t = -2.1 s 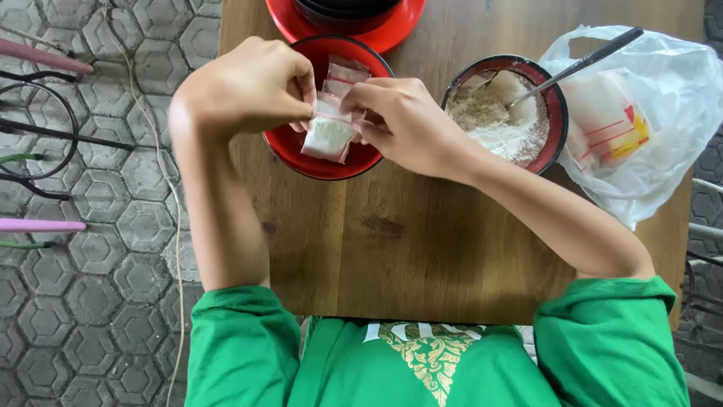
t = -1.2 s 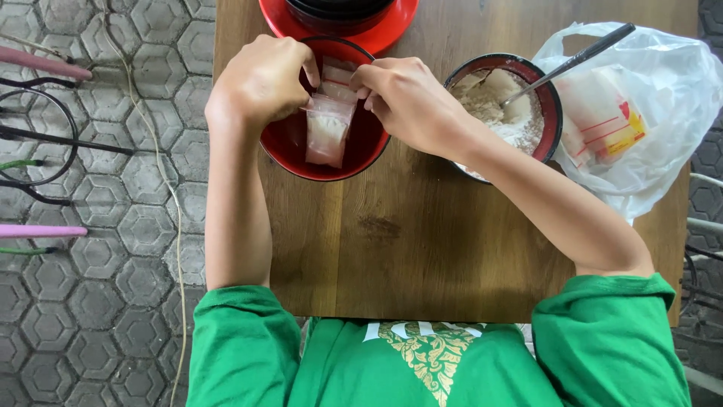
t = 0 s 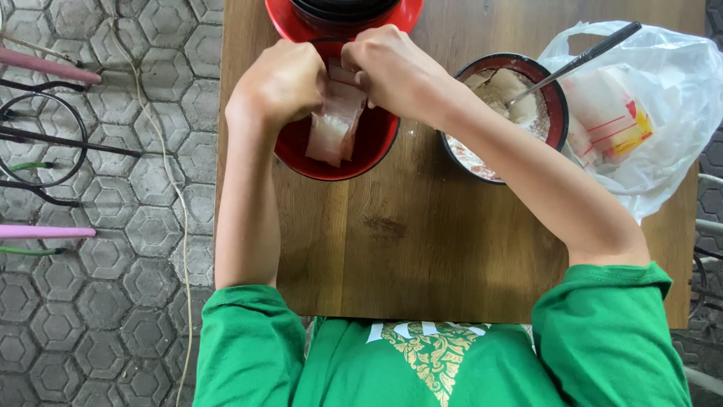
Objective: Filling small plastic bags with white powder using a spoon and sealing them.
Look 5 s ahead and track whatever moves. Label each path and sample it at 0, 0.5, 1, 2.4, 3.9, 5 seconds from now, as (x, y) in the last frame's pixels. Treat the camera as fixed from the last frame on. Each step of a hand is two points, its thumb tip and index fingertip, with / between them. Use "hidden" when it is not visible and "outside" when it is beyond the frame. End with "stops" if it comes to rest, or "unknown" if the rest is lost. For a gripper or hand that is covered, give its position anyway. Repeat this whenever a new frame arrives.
small zip bag of white powder: (330, 133) (334, 131) (337, 132) (369, 126) stops
small clear zip bag with red stripe: hidden hidden hidden hidden (615, 69) (584, 93)
left hand: (306, 98)/(309, 103) (311, 109)/(318, 115) (299, 108)/(312, 122) (592, 114)/(589, 66) (645, 110)/(593, 114) (588, 90)/(542, 108)
right hand: (374, 79)/(371, 81) (366, 77)/(348, 77) (367, 65)/(351, 61) (551, 138)/(558, 132) (623, 93)/(628, 109) (587, 107)/(580, 108)

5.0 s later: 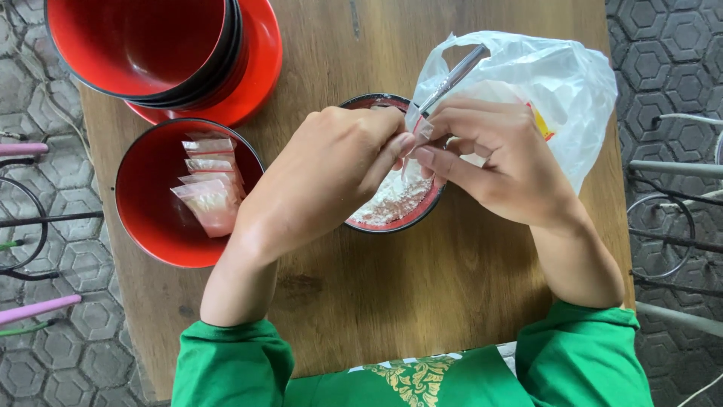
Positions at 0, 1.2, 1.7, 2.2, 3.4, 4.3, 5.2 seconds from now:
small clear zip bag with red stripe: (411, 138) (420, 148) (416, 130) (414, 120) (393, 141) (323, 135) (316, 140)
long metal spoon: (438, 93) (438, 93) (438, 93) (438, 93) (438, 93) (438, 93) (425, 146)
left hand: (410, 136)/(374, 160) (403, 140)/(383, 147) (421, 144)/(433, 83) (430, 152)/(428, 89) (420, 169)/(410, 116) (353, 155)/(301, 108) (339, 153)/(294, 116)
right hand: (417, 152)/(416, 151) (420, 136)/(443, 148) (428, 128)/(457, 131) (435, 122)/(486, 98) (423, 145)/(421, 128) (430, 93)/(457, 48) (449, 112)/(433, 114)

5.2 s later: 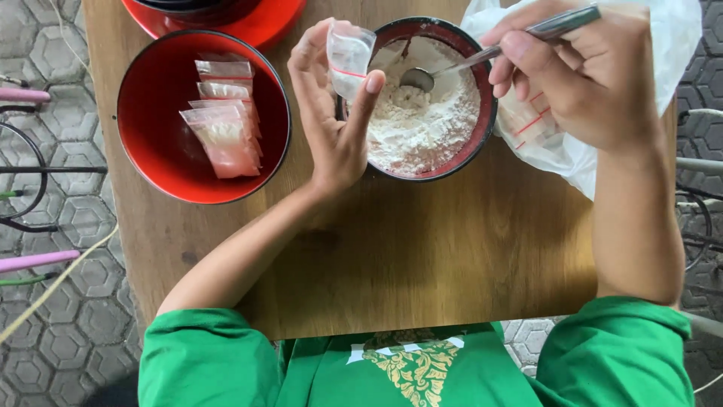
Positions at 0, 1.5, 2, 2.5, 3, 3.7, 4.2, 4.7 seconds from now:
small clear zip bag with red stripe: (349, 61) (371, 50) (372, 50) (378, 66) (393, 91) (400, 91) (375, 45) (374, 47)
long metal spoon: (495, 51) (494, 68) (500, 63) (592, 27) (587, 36) (555, 132) (513, 74) (484, 80)
left hand: (375, 77)/(326, 30) (397, 75)/(360, 16) (396, 73)/(361, 15) (404, 80)/(379, 37) (426, 112)/(407, 54) (433, 116)/(414, 58) (393, 72)/(364, 9) (393, 73)/(364, 15)
right hand: (512, 32)/(489, 40) (519, 48)/(505, 57) (532, 42)/(521, 52) (684, 3)/(671, 16) (666, 14)/(637, 28) (610, 144)/(588, 131) (543, 55)/(523, 65) (506, 63)/(493, 77)

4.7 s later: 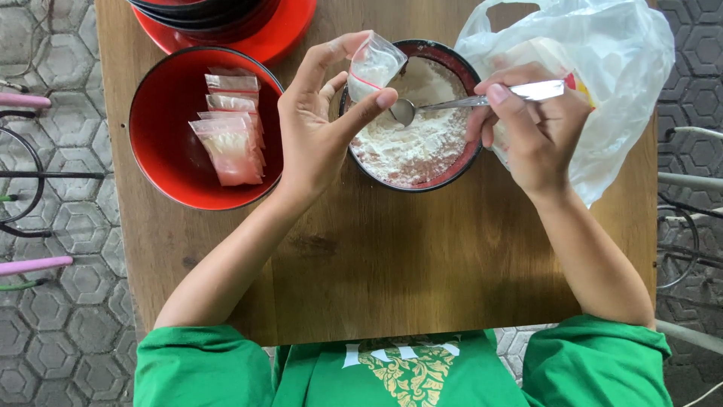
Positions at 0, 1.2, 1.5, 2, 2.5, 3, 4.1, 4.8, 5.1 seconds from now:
small clear zip bag with red stripe: (373, 70) (373, 75) (390, 97) (397, 110) (397, 112) (379, 81) (371, 70) (378, 76) (396, 107)
long metal spoon: (474, 101) (552, 64) (575, 53) (562, 70) (489, 159) (564, 71) (497, 79) (570, 59) (578, 56)
left hand: (390, 94)/(365, 42) (392, 93)/(370, 47) (416, 115)/(393, 68) (426, 129)/(408, 81) (429, 134)/(410, 84) (398, 98)/(376, 54) (390, 89)/(367, 43) (399, 96)/(375, 48) (424, 129)/(406, 71)
right hand: (494, 86)/(482, 98) (600, 45)/(590, 59) (703, 33)/(656, 36) (641, 52)/(612, 65) (521, 173)/(508, 160) (678, 42)/(626, 48) (523, 53)/(512, 70) (663, 32)/(627, 35) (671, 33)/(627, 41)

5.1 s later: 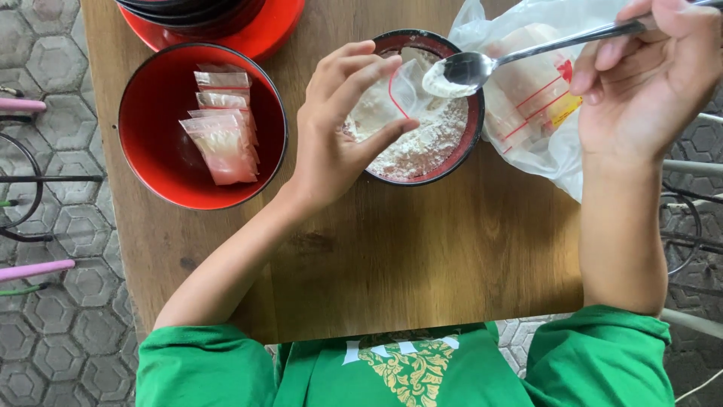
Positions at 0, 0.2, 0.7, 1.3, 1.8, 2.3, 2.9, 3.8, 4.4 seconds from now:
small clear zip bag with red stripe: (386, 99) (391, 99) (396, 104) (387, 84) (383, 84) (362, 56) (368, 59) (367, 67) (363, 60)
long metal spoon: (571, 42) (570, 45) (462, 162) (583, 53) (544, 119) (523, 86) (482, 81) (490, 85) (484, 84)
left hand: (415, 121)/(395, 63) (419, 125)/(398, 67) (420, 128)/(403, 74) (406, 108)/(382, 59) (401, 102)/(384, 65) (378, 85)/(355, 28) (385, 93)/(357, 32) (389, 96)/(356, 43) (384, 93)/(347, 38)
right hand: (665, 14)/(621, 24) (641, 19)/(607, 33) (486, 178)/(474, 170) (719, 107)/(633, 91) (599, 132)/(578, 113) (554, 62)/(536, 71) (508, 54)/(495, 70) (520, 53)/(505, 72) (510, 50)/(497, 70)

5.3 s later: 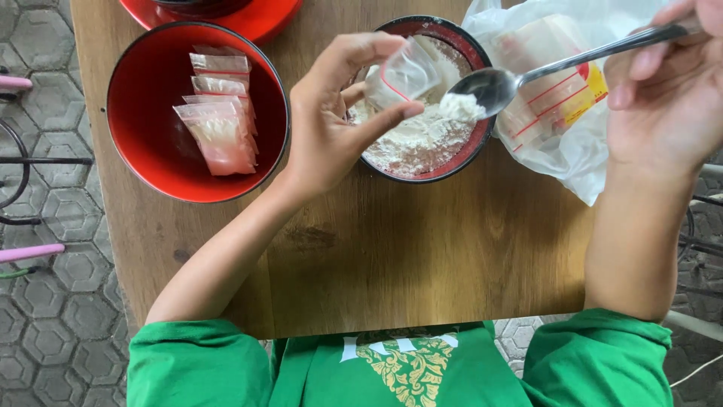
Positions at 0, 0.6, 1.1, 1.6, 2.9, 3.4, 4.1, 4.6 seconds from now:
small clear zip bag with red stripe: (401, 75) (405, 93) (395, 69) (389, 61) (396, 77) (411, 103) (394, 70) (391, 64)
long metal spoon: (576, 60) (525, 148) (590, 75) (513, 90) (569, 54) (559, 65) (587, 97) (516, 97)
left hand: (421, 110)/(396, 49) (433, 120)/(413, 64) (416, 98)/(386, 50) (408, 90)/(380, 44) (418, 104)/(388, 51) (437, 129)/(415, 74) (413, 99)/(385, 47) (410, 93)/(381, 39)
right hand: (706, 9)/(657, 21) (624, 176)/(558, 147) outside/(678, 108) (553, 57)/(536, 78) (716, 16)/(662, 17) (701, 39)/(643, 50) (722, 179)/(623, 144) (552, 66)/(533, 87)

